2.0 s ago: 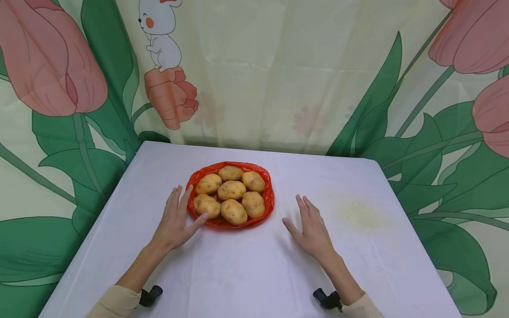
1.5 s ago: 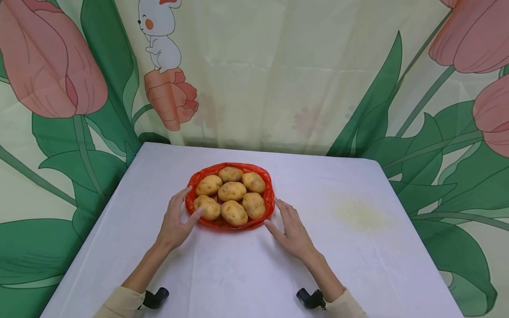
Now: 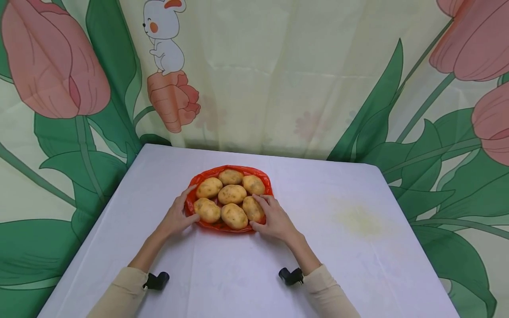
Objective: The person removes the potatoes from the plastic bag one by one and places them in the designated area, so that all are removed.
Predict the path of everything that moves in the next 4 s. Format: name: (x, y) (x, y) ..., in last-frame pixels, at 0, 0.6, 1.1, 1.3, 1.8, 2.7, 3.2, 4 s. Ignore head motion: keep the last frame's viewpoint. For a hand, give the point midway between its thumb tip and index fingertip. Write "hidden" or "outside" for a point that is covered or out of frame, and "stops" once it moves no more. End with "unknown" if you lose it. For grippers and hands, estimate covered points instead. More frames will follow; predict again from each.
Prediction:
yellow potato: (253, 208) (253, 209) (254, 210) (254, 209) (253, 209) (274, 209) (282, 202) (287, 192)
right hand: (254, 210) (253, 210) (254, 210) (254, 210) (253, 210) (274, 210) (283, 203) (289, 191)

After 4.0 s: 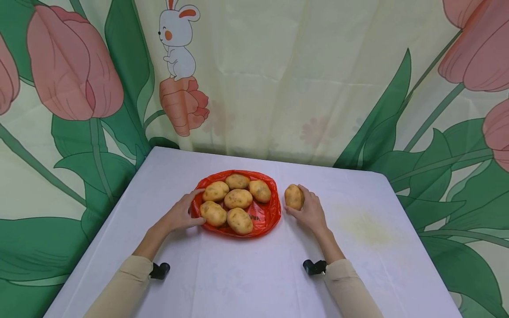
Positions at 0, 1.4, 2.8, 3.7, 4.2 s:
right hand: (296, 197) (297, 194) (262, 213) (244, 218) (241, 220)

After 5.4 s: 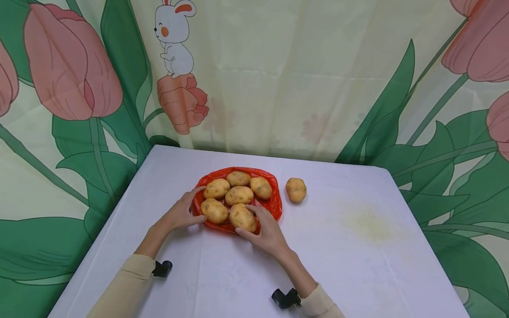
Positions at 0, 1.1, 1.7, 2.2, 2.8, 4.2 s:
yellow potato: (243, 218) (268, 222) (283, 224) (295, 223) (309, 218) (319, 197)
right hand: (243, 219) (271, 224) (285, 224) (298, 223) (312, 217) (323, 196)

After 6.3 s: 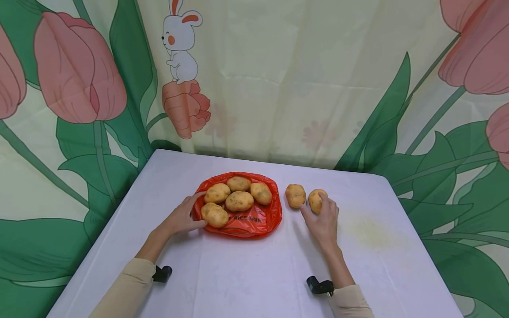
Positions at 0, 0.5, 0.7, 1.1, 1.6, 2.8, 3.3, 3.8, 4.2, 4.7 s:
yellow potato: (261, 193) (261, 193) (261, 193) (261, 193) (261, 193) (262, 194) (263, 195) (264, 196) (266, 202) (274, 210)
right hand: (314, 201) (295, 198) (287, 197) (276, 194) (266, 190) (266, 194) (266, 195) (269, 198) (272, 205) (281, 211)

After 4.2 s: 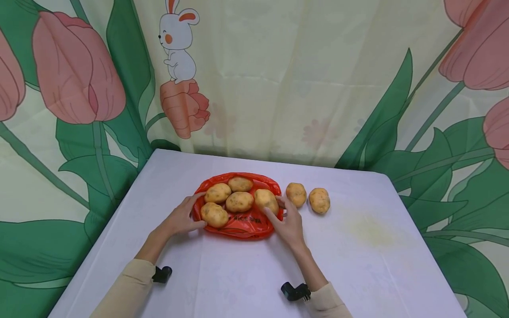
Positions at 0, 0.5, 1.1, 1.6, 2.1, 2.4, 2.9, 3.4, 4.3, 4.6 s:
yellow potato: (266, 201) (274, 209) (286, 212) (298, 214) (311, 212) (318, 210) (329, 208) (338, 206) (345, 205) (346, 205)
right hand: (272, 204) (281, 210) (294, 215) (306, 218) (321, 217) (328, 216) (338, 212) (347, 210) (353, 207) (354, 207)

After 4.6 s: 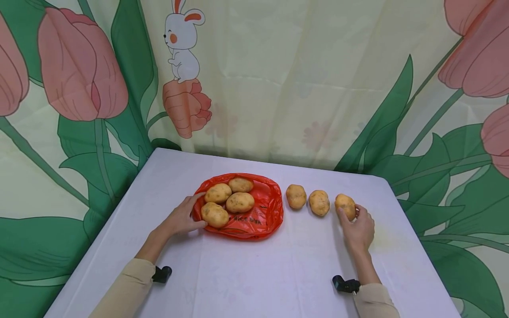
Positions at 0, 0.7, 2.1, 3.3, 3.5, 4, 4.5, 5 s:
right hand: (353, 209) (351, 210) (325, 199) (278, 207) (270, 209) (257, 209) (246, 205) (241, 202)

